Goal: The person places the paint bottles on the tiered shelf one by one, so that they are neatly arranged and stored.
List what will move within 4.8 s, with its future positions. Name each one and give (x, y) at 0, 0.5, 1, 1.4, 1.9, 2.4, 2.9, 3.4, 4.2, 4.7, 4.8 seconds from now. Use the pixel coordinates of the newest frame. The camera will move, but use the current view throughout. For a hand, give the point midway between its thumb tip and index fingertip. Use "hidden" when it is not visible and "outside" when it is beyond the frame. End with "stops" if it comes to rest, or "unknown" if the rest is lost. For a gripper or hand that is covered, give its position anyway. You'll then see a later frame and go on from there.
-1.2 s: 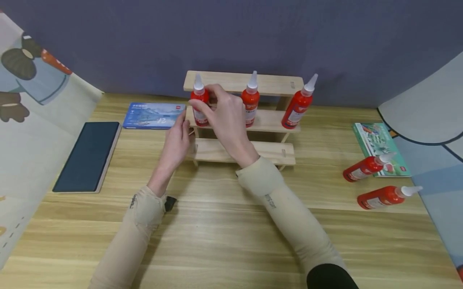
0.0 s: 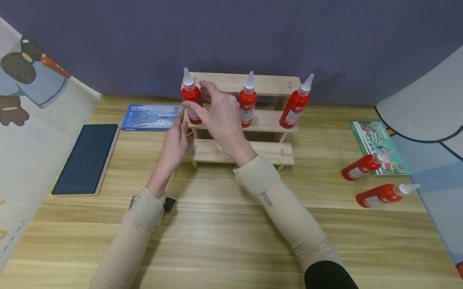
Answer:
right hand: (191, 93) (202, 105) (227, 120) (244, 128) (259, 134) (280, 137) (306, 138) (332, 146) (383, 166) (417, 177) (419, 180)

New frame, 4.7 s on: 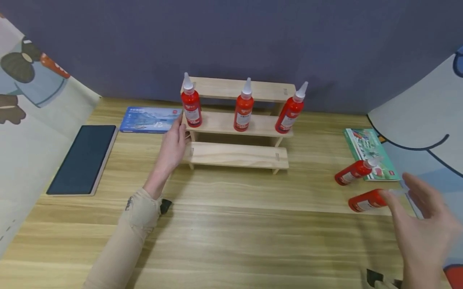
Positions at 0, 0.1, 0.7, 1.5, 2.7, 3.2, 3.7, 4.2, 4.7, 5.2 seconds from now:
red paint bottle: (372, 200) (372, 200) (372, 200) (371, 199) (366, 194) (361, 187) (349, 178) (341, 171) (331, 165) (319, 159)
right hand: (405, 182) (407, 184) (394, 194) (389, 194) (387, 191) (377, 183) (364, 175) (357, 169) (346, 162) (331, 156)

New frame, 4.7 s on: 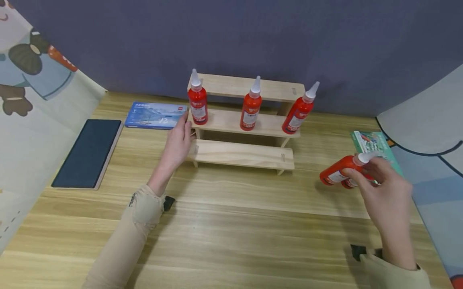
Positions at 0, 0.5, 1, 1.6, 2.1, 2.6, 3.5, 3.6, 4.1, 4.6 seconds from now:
red paint bottle: (343, 169) (329, 163) (319, 159) (307, 153) (301, 150) (295, 149) stops
right hand: (354, 166) (339, 159) (328, 154) (316, 146) (310, 142) (303, 142) (300, 143) (300, 144) (302, 144) (312, 146)

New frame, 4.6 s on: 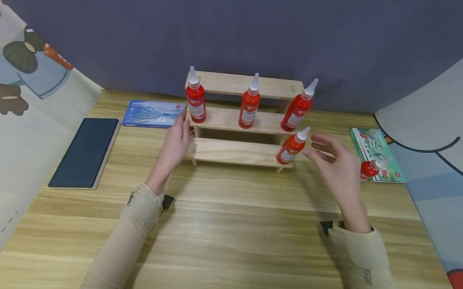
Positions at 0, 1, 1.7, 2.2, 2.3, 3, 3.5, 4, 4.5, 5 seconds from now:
right hand: (311, 143) (353, 147) (377, 155) (389, 159) (391, 160) (407, 164) (395, 168) (383, 170) (377, 171) (376, 170)

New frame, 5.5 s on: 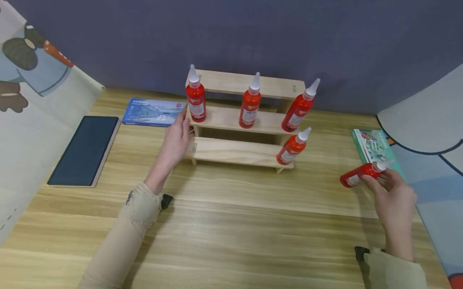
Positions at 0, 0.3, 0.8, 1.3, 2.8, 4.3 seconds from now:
red paint bottle: (362, 173) (361, 175) (359, 175) (342, 173) (296, 165) (254, 149)
right hand: (376, 171) (377, 172) (374, 174) (356, 171) (304, 161) (257, 145)

